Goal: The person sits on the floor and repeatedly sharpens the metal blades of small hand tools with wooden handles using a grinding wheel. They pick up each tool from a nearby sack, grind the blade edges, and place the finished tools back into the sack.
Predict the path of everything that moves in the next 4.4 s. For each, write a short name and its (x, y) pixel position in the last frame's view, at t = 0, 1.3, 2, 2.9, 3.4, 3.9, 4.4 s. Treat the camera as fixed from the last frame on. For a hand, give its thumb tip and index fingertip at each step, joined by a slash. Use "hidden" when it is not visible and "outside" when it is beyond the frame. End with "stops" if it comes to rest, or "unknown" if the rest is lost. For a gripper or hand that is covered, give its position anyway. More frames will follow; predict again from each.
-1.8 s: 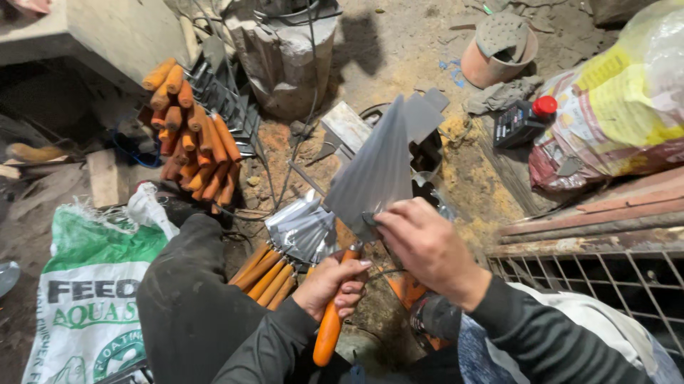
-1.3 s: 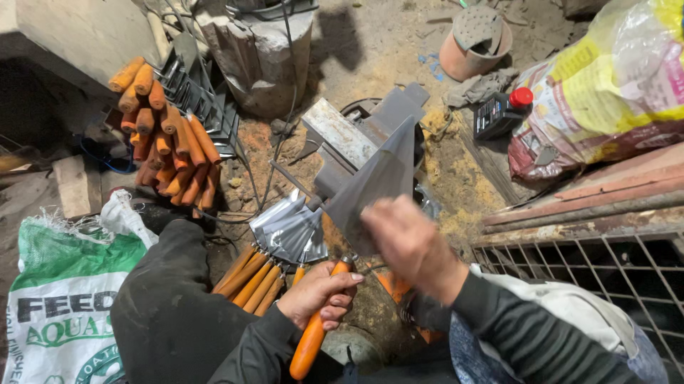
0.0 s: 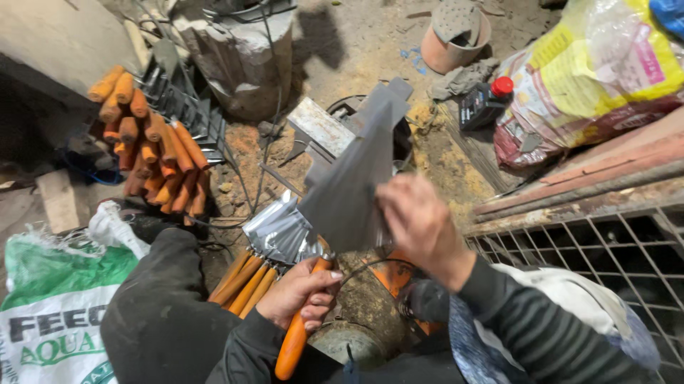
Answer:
pointed trowel with orange handle: (342, 219) (370, 249) (381, 201) (378, 244) (351, 227) (346, 229) (325, 196)
small dark green pad: hidden (441, 132) (336, 216) (439, 134) (362, 240) (343, 240) (395, 181)
left hand: (337, 275)/(331, 273) (353, 302)/(341, 300) (353, 292)/(345, 292) (358, 293)/(342, 294) (349, 271)/(345, 269) (338, 262)/(339, 256) (338, 260)/(324, 254)
right hand: (387, 203)/(384, 187) (452, 139)/(453, 133) (346, 235)/(344, 220) (440, 138)/(443, 131) (360, 246)/(359, 231) (357, 257)/(342, 236) (402, 191)/(398, 184)

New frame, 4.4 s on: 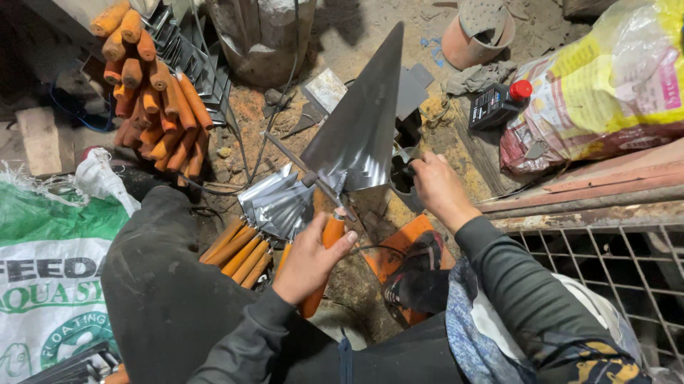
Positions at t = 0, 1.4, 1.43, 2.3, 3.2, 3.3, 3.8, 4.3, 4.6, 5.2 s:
pointed trowel with orange handle: (344, 171) (343, 184) (342, 184) (358, 194) (368, 207) (363, 198) (375, 206) (382, 196) (370, 222) (384, 218)
small dark green pad: (410, 166) (400, 159) (399, 159) (363, 205) hidden hidden hidden hidden (365, 189) hidden
left hand: (350, 238)/(334, 230) (346, 245)/(343, 241) (346, 246)/(342, 241) (362, 260)/(356, 256) (363, 271)/(360, 266) (360, 268)/(349, 266) (360, 274)/(350, 273) (363, 282)/(349, 282) (367, 286)/(357, 285) (366, 285)/(359, 280)
right hand: (416, 177)/(413, 169) (407, 175)/(406, 170) (408, 174)/(408, 169) (366, 223)/(365, 208) (414, 168)/(414, 154) (378, 215)/(374, 201) (448, 155)/(452, 145) (365, 242)/(350, 227) (370, 197)/(371, 182) (455, 143)/(458, 141)

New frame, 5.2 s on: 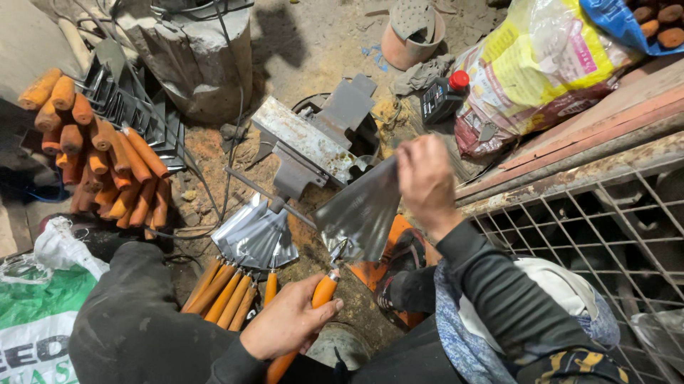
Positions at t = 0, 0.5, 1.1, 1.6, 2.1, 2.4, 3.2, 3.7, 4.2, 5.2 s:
pointed trowel with orange handle: (347, 235) (345, 234) (342, 215) (338, 210) (336, 217) (330, 214) (322, 203) (320, 206) (313, 209) (339, 225)
small dark green pad: hidden hidden hidden hidden (323, 251) (317, 252) (314, 227) (335, 203) (342, 223) (336, 225)
left hand: (341, 305)/(334, 301) (337, 301)/(329, 300) (333, 298)/(325, 295) (328, 295)/(313, 277) (325, 293)/(309, 276) (327, 287)/(313, 268) (320, 264)/(319, 269) (342, 276)/(337, 252) (331, 275)/(324, 277) (344, 298)/(344, 288)
right hand: (398, 152)/(401, 150) (429, 130)/(432, 129) (337, 268)/(318, 254) (330, 249)/(321, 237) (337, 256)/(324, 248) (336, 256)/(325, 246) (329, 247)/(325, 224) (343, 217)/(340, 199) (352, 234)/(349, 217) (369, 189)/(368, 174)

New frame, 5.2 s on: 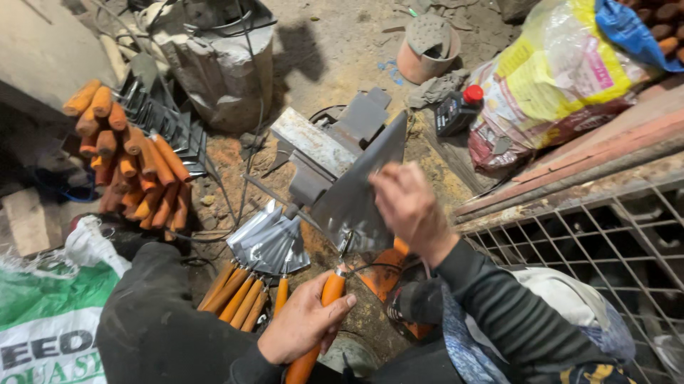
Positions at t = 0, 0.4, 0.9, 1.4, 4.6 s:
pointed trowel with orange handle: (348, 226) (353, 216) (364, 232) (336, 225) outside
small dark green pad: (345, 225) (343, 226) (429, 126) (348, 234) hidden
left hand: (353, 297)/(353, 288) (357, 302)/(349, 301) (355, 306)/(348, 304) (345, 293)/(336, 293) outside
right hand: (378, 191)/(377, 177) (354, 226)/(347, 209) (434, 137)/(436, 128) (355, 256)/(349, 240) unknown

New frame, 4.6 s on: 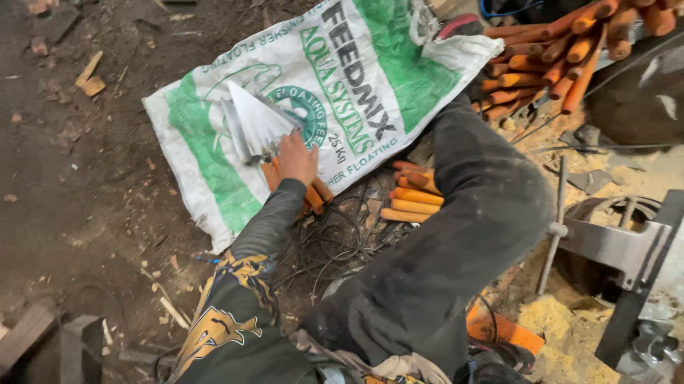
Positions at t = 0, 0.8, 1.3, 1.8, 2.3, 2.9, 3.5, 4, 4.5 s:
pointed trowel with orange handle: (267, 133) (257, 141) (257, 141) (325, 112) (317, 102) (349, 90) (438, 117) stops
pointed trowel with orange handle: (475, 205) (475, 205) (475, 205) (475, 205) (475, 205) (475, 205) (475, 205) (475, 202) (560, 229)
small dark green pad: hidden hidden hidden hidden (649, 342) (660, 363) outside (653, 358) (644, 358)
white and green feed sack: (315, 101) (295, 80) (375, 35) outside stops
bunch of orange-handled trowels: (276, 155) (276, 155) (276, 155) (336, 128) (329, 116) (360, 103) (437, 126) stops
left hand: (319, 147)/(301, 133) (405, 6)/outside (522, 1)/outside (339, 129)/(304, 143) (341, 105)/(328, 117) (362, 96)/(344, 97) (560, 154)/(549, 143) (448, 193)/(447, 186) (515, 213)/(507, 193)

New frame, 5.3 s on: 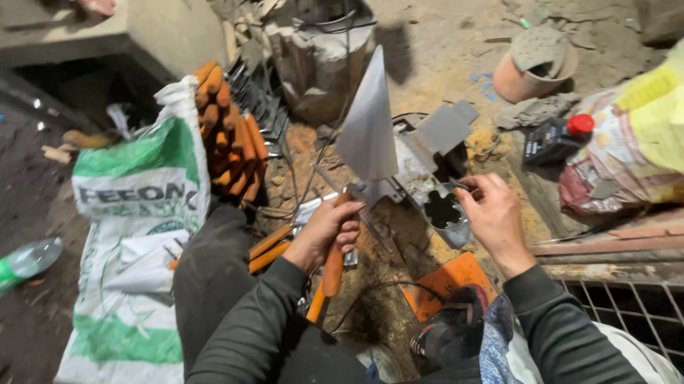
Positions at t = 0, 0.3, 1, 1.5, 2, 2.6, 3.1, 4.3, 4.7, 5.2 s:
pointed trowel with orange handle: (358, 171) (383, 189) (406, 221) (389, 212) (407, 219) (392, 207) (404, 231) (420, 213) (423, 215) (423, 245)
small dark green pad: (460, 186) (447, 195) (449, 171) (419, 226) (456, 165) (419, 224) hidden (396, 216) (407, 215) (506, 156)
left hand: (361, 206)/(352, 211) (380, 225)/(366, 236) (393, 259)/(375, 265) (383, 248)/(365, 256) (388, 253)/(370, 258) (379, 250)/(363, 256) (389, 272)/(371, 276) (391, 272)/(379, 273) (393, 275)/(382, 276) (394, 280)/(376, 281)
right hand: (460, 189)/(465, 182) (448, 207)/(449, 193) (452, 186)/(452, 176) (430, 229)/(427, 216) (461, 181)/(462, 166) (430, 234)/(431, 219) (442, 199)/(445, 189) (402, 236)/(403, 220) (412, 235)/(412, 220) (506, 166)/(511, 162)

